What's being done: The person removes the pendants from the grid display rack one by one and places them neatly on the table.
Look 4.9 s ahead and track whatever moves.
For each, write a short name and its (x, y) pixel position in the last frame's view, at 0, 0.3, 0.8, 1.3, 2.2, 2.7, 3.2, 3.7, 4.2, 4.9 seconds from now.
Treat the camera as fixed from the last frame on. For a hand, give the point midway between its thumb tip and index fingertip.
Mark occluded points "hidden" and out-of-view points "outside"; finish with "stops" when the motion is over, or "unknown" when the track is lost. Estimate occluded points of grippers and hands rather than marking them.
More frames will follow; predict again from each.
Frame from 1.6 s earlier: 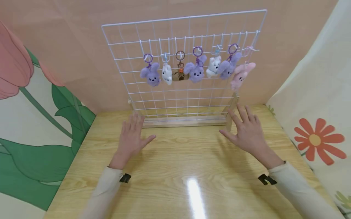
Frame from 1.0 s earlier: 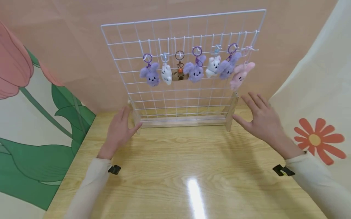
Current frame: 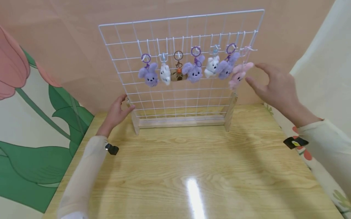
pink plush bunny keychain: (239, 75) (239, 75) (239, 75) (238, 76) (243, 75) (247, 77) (249, 88) (249, 104) (247, 119) (244, 136)
right hand: (258, 71) (261, 62) (259, 53) (255, 51) (261, 48) (265, 51) (267, 62) (266, 85) (262, 104) (259, 124)

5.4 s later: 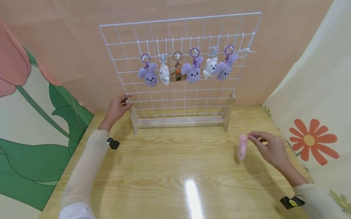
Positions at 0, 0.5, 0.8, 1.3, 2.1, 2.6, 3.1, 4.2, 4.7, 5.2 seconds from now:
pink plush bunny keychain: (242, 147) (239, 150) (236, 150) (231, 150) (227, 151) stops
right hand: (257, 138) (250, 138) (245, 135) (237, 134) (229, 136) (229, 136) (233, 125) (244, 79) (245, 63) (240, 53)

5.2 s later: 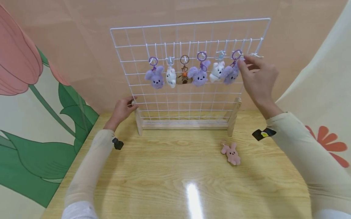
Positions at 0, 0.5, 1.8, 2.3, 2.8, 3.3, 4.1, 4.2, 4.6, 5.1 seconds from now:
purple plush bunny keychain: (231, 73) (231, 73) (231, 73) (232, 74) (234, 74) (236, 77) (234, 94) (232, 97) (229, 107) (227, 119)
right hand: (248, 58) (246, 56) (247, 54) (247, 55) (251, 54) (255, 56) (253, 75) (251, 79) (248, 92) (245, 106)

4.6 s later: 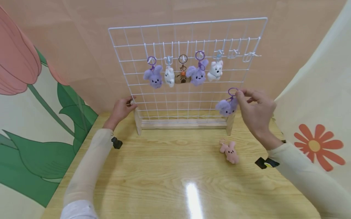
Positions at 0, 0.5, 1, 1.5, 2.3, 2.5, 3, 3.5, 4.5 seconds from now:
purple plush bunny keychain: (227, 106) (225, 118) (222, 128) (221, 140) (219, 155) (219, 158) (217, 155) (217, 152) (214, 149)
right hand: (245, 91) (242, 105) (237, 117) (235, 129) (233, 146) (234, 149) (231, 147) (228, 141) (223, 135)

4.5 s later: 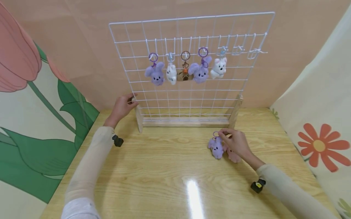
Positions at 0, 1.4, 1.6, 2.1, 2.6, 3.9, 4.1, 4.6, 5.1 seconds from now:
right hand: (226, 134) (222, 138) (224, 137) (229, 128) (234, 106) (232, 55) (231, 54) (229, 52) (228, 52)

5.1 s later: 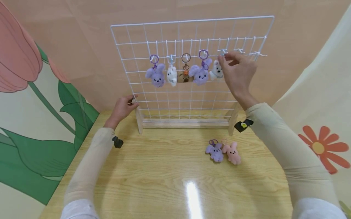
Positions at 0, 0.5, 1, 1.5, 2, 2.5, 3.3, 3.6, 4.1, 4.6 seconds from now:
white plush dog keychain: (217, 71) (218, 71) (220, 72) (220, 83) (215, 103) (213, 119) (205, 139) (203, 146) (200, 155) (200, 157)
right hand: (228, 54) (230, 54) (233, 56) (233, 68) (226, 91) (223, 109) (214, 130) (212, 136) (208, 147) (206, 149)

